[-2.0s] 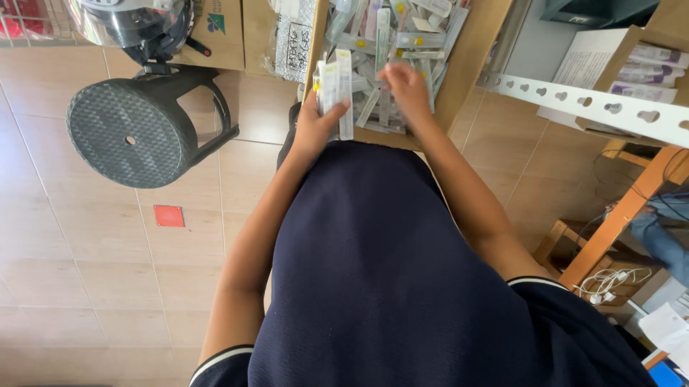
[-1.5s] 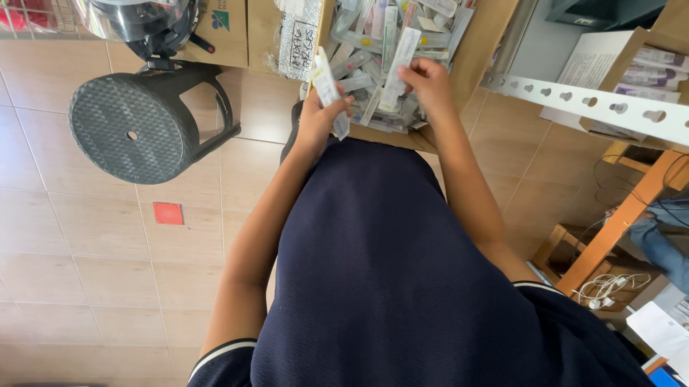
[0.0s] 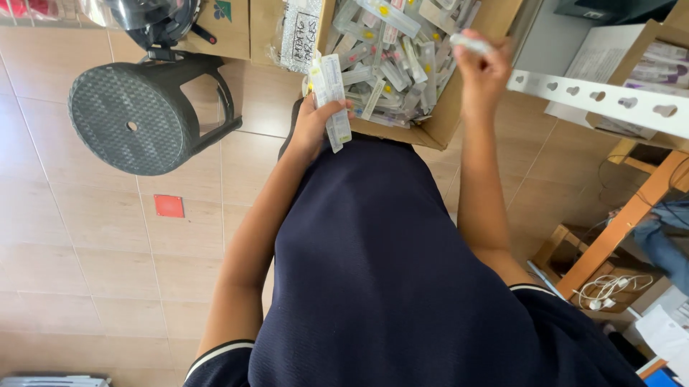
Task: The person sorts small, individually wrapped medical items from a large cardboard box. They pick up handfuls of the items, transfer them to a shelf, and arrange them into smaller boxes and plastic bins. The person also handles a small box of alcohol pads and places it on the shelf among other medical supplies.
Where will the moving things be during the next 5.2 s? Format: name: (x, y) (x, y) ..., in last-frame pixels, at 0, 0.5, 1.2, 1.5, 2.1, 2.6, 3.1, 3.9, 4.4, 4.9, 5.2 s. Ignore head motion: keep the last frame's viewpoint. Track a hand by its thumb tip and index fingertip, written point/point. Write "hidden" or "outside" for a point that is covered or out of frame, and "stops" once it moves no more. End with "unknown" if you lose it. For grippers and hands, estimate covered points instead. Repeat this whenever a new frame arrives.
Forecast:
bundle of white wrapped packets: (329, 99) (337, 102) (338, 108) (326, 107) (314, 96) (344, 90) (348, 94) (333, 96) (326, 99) (324, 107) (314, 107)
slim wrapped cannula packet: (472, 44) (354, 107) (348, 110) (335, 109) (326, 95) (357, 93) hidden hidden hidden hidden hidden
few slim wrapped cannula packets: hidden hidden (439, 29) (449, 24) (455, 25) (405, 82) (370, 100) (344, 98) hidden hidden hidden
left hand: (340, 104)/(339, 90) (354, 117)/(353, 96) (345, 134)/(345, 109) (338, 131)/(335, 109) (327, 106)/(327, 95) (352, 104)/(350, 86) (357, 113)/(355, 85) (336, 106)/(347, 91) (338, 114)/(335, 86) (338, 126)/(337, 102) (328, 128)/(325, 105)
right hand: (462, 47)/(470, 39) (369, 119)/(354, 111) (436, 35)/(441, 28) (427, 38)/(448, 15) (440, 47)/(455, 38) (401, 87)/(399, 77) (363, 109)/(376, 105) (333, 89)/(345, 41) (388, 18)/(393, 39) outside (447, 26)/(449, 20)

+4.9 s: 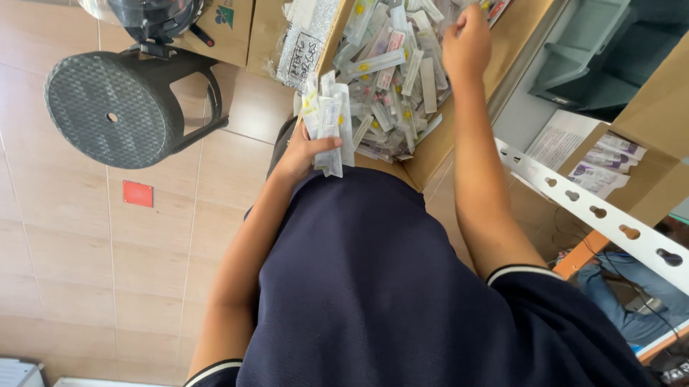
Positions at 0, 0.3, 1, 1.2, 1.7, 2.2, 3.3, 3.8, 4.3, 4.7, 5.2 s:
bundle of white wrapped packets: (326, 123) (316, 122) (324, 115) (332, 117) (326, 118) (306, 133) (310, 135) (312, 130) (316, 129) (314, 131) (312, 140)
slim wrapped cannula packet: hidden hidden (430, 47) (387, 103) (340, 120) (321, 134) (325, 135) (327, 130) (332, 130) (330, 132) hidden
pair of slim wrapped cannula packets: hidden hidden hidden hidden hidden hidden outside (439, 24) (442, 22) (444, 29) outside
left hand: (338, 143)/(339, 119) (328, 144)/(327, 120) (337, 134)/(338, 111) (342, 131)/(336, 105) (342, 145)/(342, 110) (324, 149)/(317, 121) (327, 152)/(322, 127) (329, 148)/(323, 123) (333, 149)/(330, 123) (331, 149)/(324, 120) (328, 157)/(320, 129)
right hand: (455, 24)/(461, 22) (448, 58)/(450, 53) (427, 63)/(432, 56) (386, 108)/(384, 94) (340, 126)/(350, 120) outside outside (443, 27)/(428, 22) (429, 29)/(428, 12) (427, 36)/(429, 23) outside

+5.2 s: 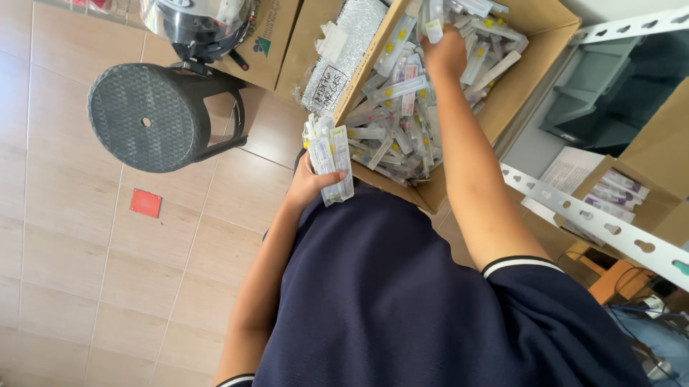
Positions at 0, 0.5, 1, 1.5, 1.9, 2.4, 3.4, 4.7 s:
bundle of white wrapped packets: (328, 158) (323, 154) (347, 152) (352, 152) (339, 150) (319, 165) (298, 159) (285, 161)
pair of slim wrapped cannula packets: (434, 19) (447, 60) (378, 160) hidden hidden hidden hidden hidden
left hand: (342, 176)/(337, 149) (338, 170)/(332, 144) (358, 174)/(358, 145) (364, 186)/(368, 151) (352, 175)/(353, 148) (327, 187)/(333, 150) (311, 178)/(317, 159) (300, 180)/(302, 153)
right hand: (420, 38)/(437, 29) (457, 61)/(453, 67) (358, 161)/(367, 146) (373, 145)/(369, 120) (363, 133)/(357, 113) (335, 179)/(338, 139) (403, 148)/(414, 141) (394, 107)/(394, 98)

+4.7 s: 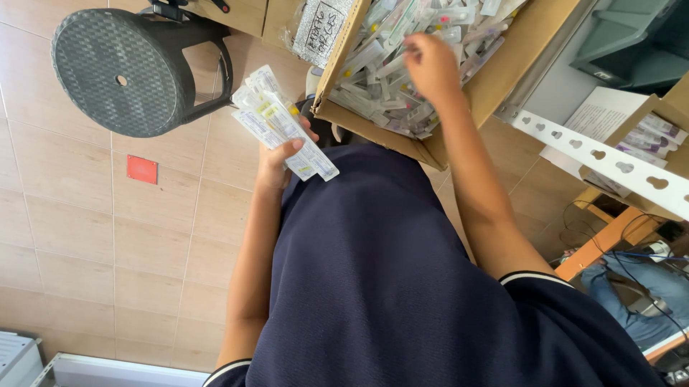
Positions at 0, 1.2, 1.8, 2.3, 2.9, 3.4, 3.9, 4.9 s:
bundle of white wrapped packets: (280, 123) (278, 118) (275, 119) (276, 117) (279, 115) (282, 109) (293, 103) (507, 182)
slim wrapped cannula packet: hidden hidden hidden hidden (448, 51) (456, 67) (469, 79) (530, 215)
left hand: (298, 143)/(299, 113) (295, 138)/(296, 109) (290, 137)/(293, 109) (293, 135)/(295, 106) (293, 135)/(296, 105) (297, 132)/(300, 99) (304, 126)/(313, 101) (508, 209)/(515, 189)
right hand: (405, 54)/(405, 43) (358, 108)/(356, 87) (399, 66)/(403, 33) (369, 106)/(363, 87) (443, 71)/(446, 60) (445, 84)/(450, 67) (472, 87)/(486, 76) (527, 231)/(522, 212)

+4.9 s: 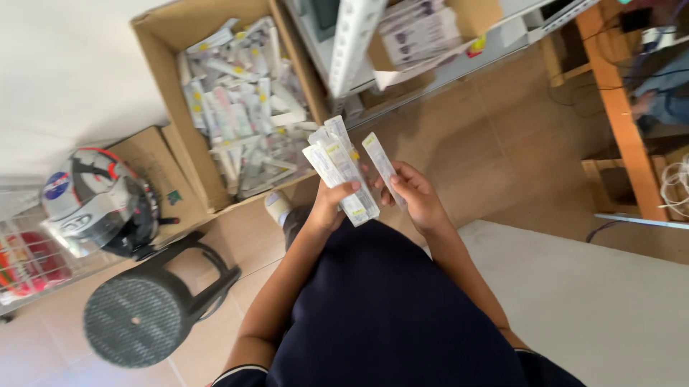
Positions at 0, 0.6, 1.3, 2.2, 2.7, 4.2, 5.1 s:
bundle of white wrapped packets: (339, 170) (401, 94) outside outside outside outside outside
small open carton of purple-and-white packets: (420, 32) (420, 32) outside outside outside outside outside
slim wrapped cannula packet: (383, 167) (494, 25) outside outside outside outside outside
left hand: (354, 185)/(359, 162) (419, 102)/(409, 85) outside outside outside outside outside
right hand: (393, 178)/(381, 170) (475, 41)/(475, 35) outside outside outside outside outside

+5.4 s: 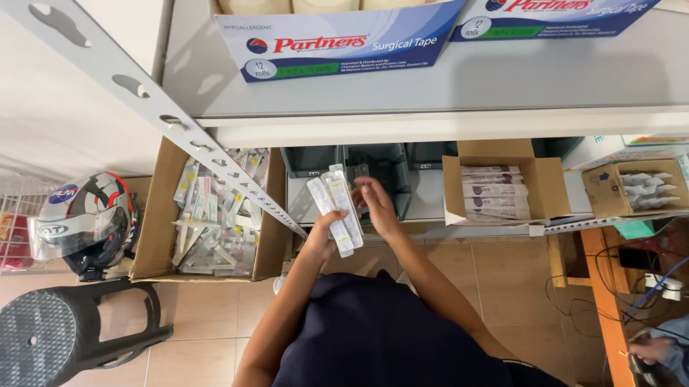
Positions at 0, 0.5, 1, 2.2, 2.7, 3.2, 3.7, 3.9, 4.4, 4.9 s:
slim wrapped cannula packet: (343, 204) (359, 204) (360, 201) (372, 175) hidden hidden hidden hidden hidden hidden
slim wrapped cannula packet: hidden hidden hidden (357, 195) (374, 178) (379, 167) (382, 175) (380, 178) (376, 179) hidden
slim wrapped cannula packet: hidden hidden hidden hidden (350, 205) (345, 207) (349, 209) (349, 204) (352, 203) (374, 189)
right hand: (360, 194)/(359, 182) (367, 200)/(366, 195) (367, 196)/(362, 194) (362, 205)/(364, 199) (382, 186)/(389, 179) (386, 186)/(387, 166) (392, 182)/(391, 172) (388, 188)/(385, 176) (358, 211)/(357, 199) (373, 199)/(371, 188)

